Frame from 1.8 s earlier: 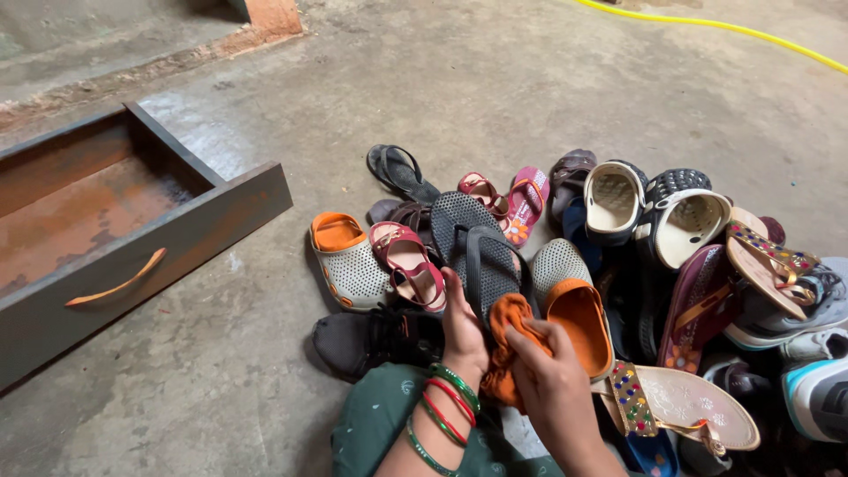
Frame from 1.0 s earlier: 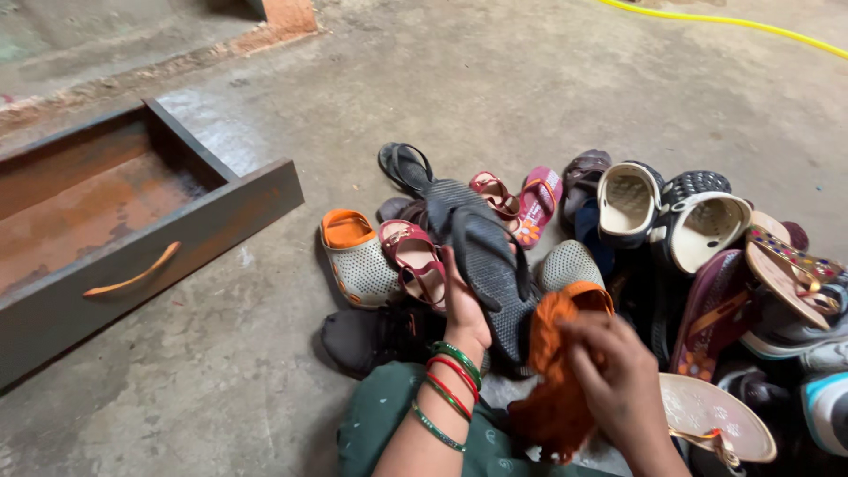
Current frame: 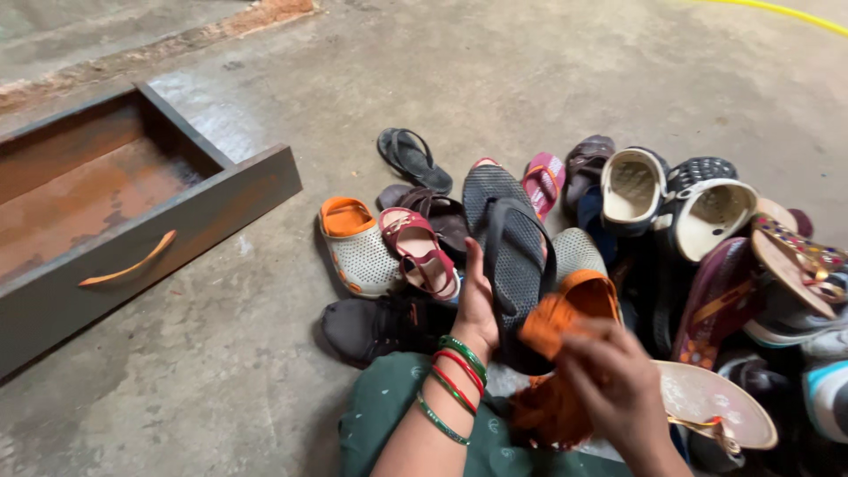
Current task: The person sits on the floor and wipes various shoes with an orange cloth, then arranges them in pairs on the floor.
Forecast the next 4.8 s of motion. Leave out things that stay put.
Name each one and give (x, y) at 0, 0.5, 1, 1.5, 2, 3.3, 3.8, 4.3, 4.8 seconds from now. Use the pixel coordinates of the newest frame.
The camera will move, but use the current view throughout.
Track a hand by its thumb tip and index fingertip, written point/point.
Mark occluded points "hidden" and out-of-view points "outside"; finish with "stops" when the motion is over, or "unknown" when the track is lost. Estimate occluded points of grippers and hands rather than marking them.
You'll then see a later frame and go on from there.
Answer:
orange cloth: (554, 371) (538, 344) (605, 319) (593, 353) (586, 274) (534, 397) (528, 378) stops
black flip-flop: (509, 258) (514, 257) (545, 305) (541, 292) (534, 309) (486, 265) (478, 249) (446, 155) (428, 143)
left hand: (467, 239)/(526, 236) (482, 261)/(526, 257) (508, 256)/(568, 271) (504, 252)/(563, 267) (507, 257)/(558, 276) (435, 235)/(480, 229) (433, 233)/(441, 236) (433, 218)/(452, 213) (453, 212)/(463, 206)
right hand: (564, 352)/(565, 332) (543, 302)/(546, 283) (619, 249)/(622, 224) (606, 306)/(603, 281) (602, 237)/(605, 218) (536, 381)/(553, 336) (543, 292)/(540, 305) (472, 172)/(474, 181) (483, 221)/(462, 209)

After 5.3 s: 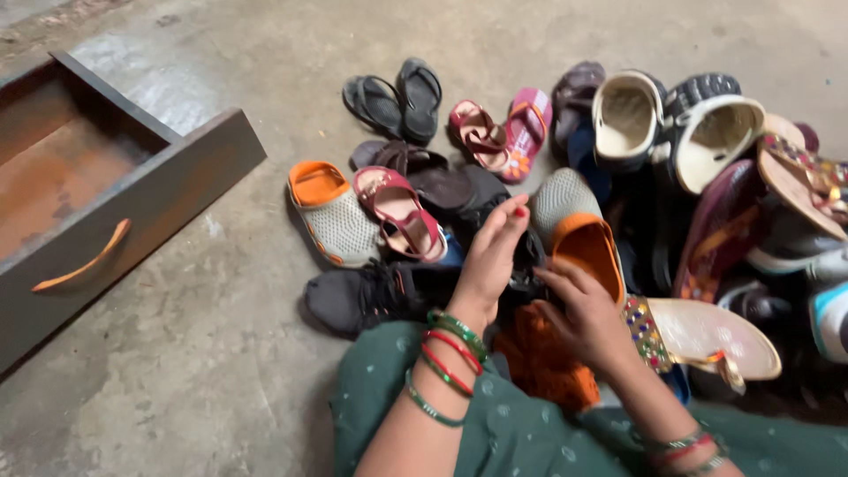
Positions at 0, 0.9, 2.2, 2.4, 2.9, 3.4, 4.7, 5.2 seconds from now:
orange cloth: (543, 360) (622, 272) (172, 434) outside outside outside hidden hidden
black flip-flop: (419, 99) (419, 99) (419, 99) (419, 99) (419, 99) (419, 99) (419, 99) (409, 80)
left hand: (517, 220)/(525, 206) (592, 327)/(592, 307) outside outside outside (420, 407)/(399, 352) (426, 143)/(428, 153) (424, 142)/(413, 131)
right hand: (533, 311)/(537, 272) (679, 307)/(677, 277) outside/(133, 446) outside outside (420, 417)/(397, 361) (460, 159)/(449, 153) (405, 120)/(425, 102)

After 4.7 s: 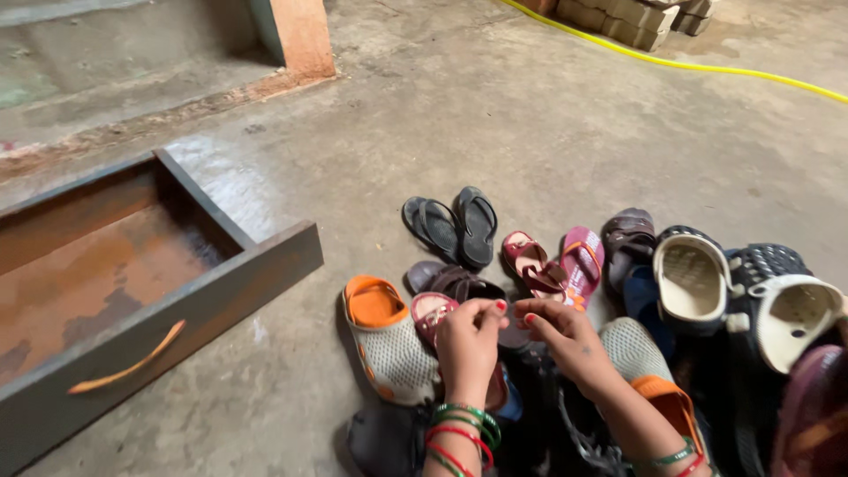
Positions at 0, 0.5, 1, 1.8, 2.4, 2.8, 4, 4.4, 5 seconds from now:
black flip-flop: (476, 227) (470, 218) (479, 218) (456, 207) (436, 200) (453, 201) (439, 204) stops
black flip-flop: (433, 228) (433, 228) (433, 228) (417, 203) (399, 198) (417, 198) (403, 206) stops
left hand: (502, 306)/(500, 312) (496, 298)/(482, 282) (503, 301)/(490, 284) (487, 283)/(476, 272) (455, 270)/(450, 259) (451, 270)/(447, 259) (449, 271)/(449, 260) (456, 274)/(456, 262) (430, 284)/(437, 272)
right hand: (531, 319)/(517, 308) (460, 253)/(480, 236) (489, 263)/(495, 240) (435, 220)/(439, 199) (407, 221)/(420, 194) (409, 221)/(432, 193) (410, 237)/(430, 218) (478, 260)/(490, 236) (538, 290)/(549, 283)

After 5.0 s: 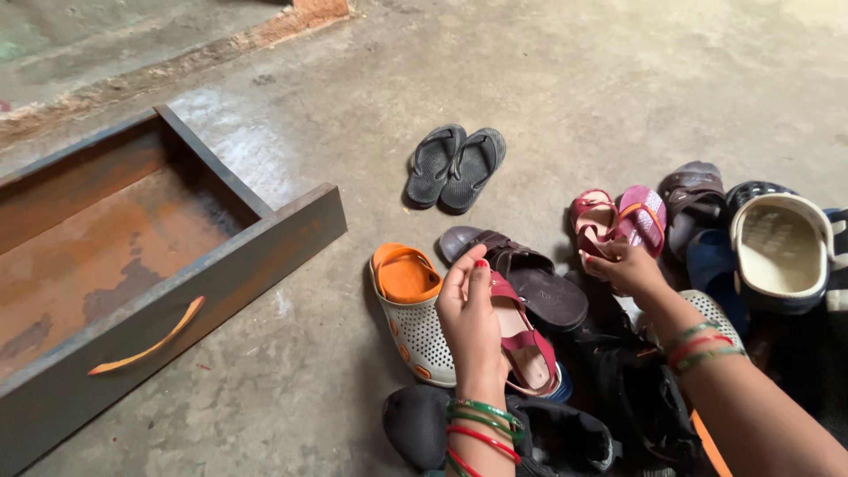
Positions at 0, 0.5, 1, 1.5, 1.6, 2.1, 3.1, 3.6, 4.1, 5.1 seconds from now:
red strappy sandal: (519, 338) (517, 346) (403, 287) (463, 286) (481, 290) (480, 285) (489, 207) (488, 203) (511, 163) (514, 175)
red strappy sandal: (596, 228) (541, 239) (481, 326) (544, 284) (535, 292) (528, 282) (562, 189) (539, 207) (539, 207) (553, 198)
left hand: (481, 265)/(487, 249) (490, 266)/(488, 259) (420, 315)/(391, 297) (468, 311)/(452, 290) (481, 303)/(453, 286) (489, 312)/(451, 293) (503, 271)/(485, 247) (513, 266)/(497, 246) stops
right hand: (592, 260)/(603, 251) (571, 285)/(567, 259) (497, 360)/(503, 320) (550, 319)/(563, 274) (550, 318)/(558, 279) (520, 315)/(514, 288) (535, 181)/(542, 188) (521, 194)/(546, 194) (514, 165)/(534, 144) (530, 227)/(553, 193)

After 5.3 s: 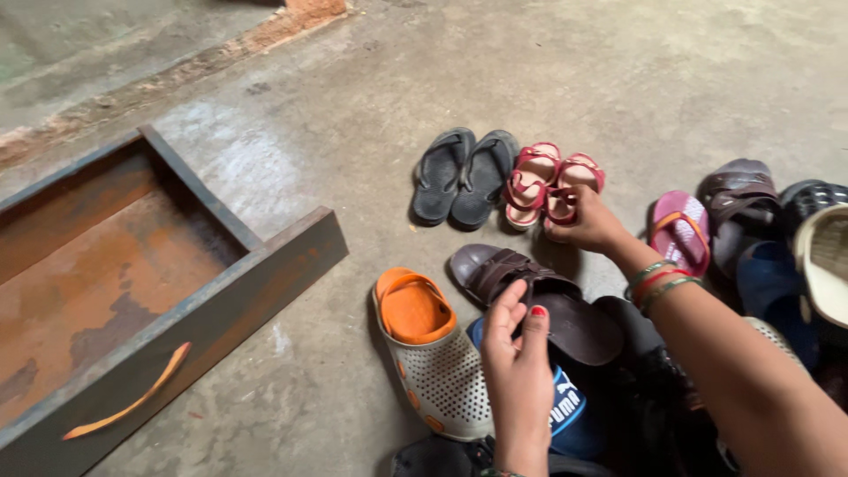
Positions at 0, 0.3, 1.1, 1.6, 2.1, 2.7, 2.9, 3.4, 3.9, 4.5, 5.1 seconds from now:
red strappy sandal: (571, 193) (594, 205) stops
pink flip-flop with orange flower: (678, 233) (678, 233) (678, 233) (678, 233) (678, 233) (678, 233) (678, 233) (678, 233) (694, 258) (688, 229) (724, 240)
grey and orange clog: (766, 339) (766, 339) (766, 339) (769, 430) (838, 429) outside outside outside stops
black and cream clog: (819, 252) (819, 252) (834, 251) (842, 270) outside outside outside outside stops
left hand: (539, 310)/(521, 284) (539, 312)/(523, 285) outside/(843, 386) (819, 437)/(812, 358) outside outside outside outside outside/(752, 455) outside/(750, 438) outside
right hand: (548, 229)/(566, 194) (591, 266)/(615, 212) outside outside outside outside outside outside/(818, 447) (662, 314)/(676, 284) (657, 299)/(675, 263) outside

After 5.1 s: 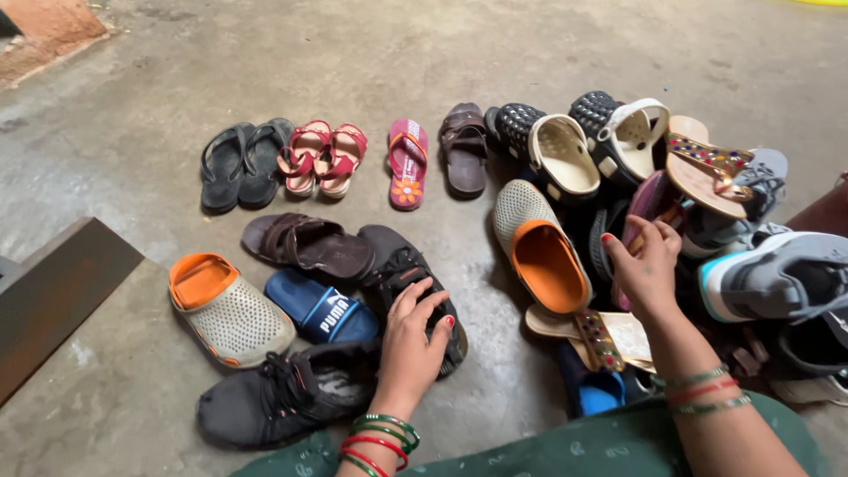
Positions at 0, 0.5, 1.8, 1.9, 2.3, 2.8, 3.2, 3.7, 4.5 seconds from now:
pink flip-flop with orange flower: (407, 164) (407, 164) (407, 164) (407, 164) (412, 149) (431, 191) (433, 193) (433, 193) (416, 158)
pink flip-flop with orange flower: (645, 219) (627, 228) (377, 150) (375, 150) (376, 181) (376, 181) (376, 181) (376, 181) (372, 159)
left hand: (447, 319)/(444, 294) (484, 359)/(480, 319) (381, 275)/(359, 250) (383, 276)/(360, 249) (383, 274)/(361, 250) (406, 297)/(388, 271) (409, 256)/(398, 237) (421, 213)/(403, 198) (392, 150)/(391, 149)
right hand: (604, 239)/(626, 220) (608, 228)/(618, 221) (375, 178)/(368, 153) (368, 180)/(363, 154) (411, 201)/(422, 179) (430, 250)/(428, 220) (449, 259)/(445, 226) (462, 206)/(473, 185) (483, 195)/(486, 198)

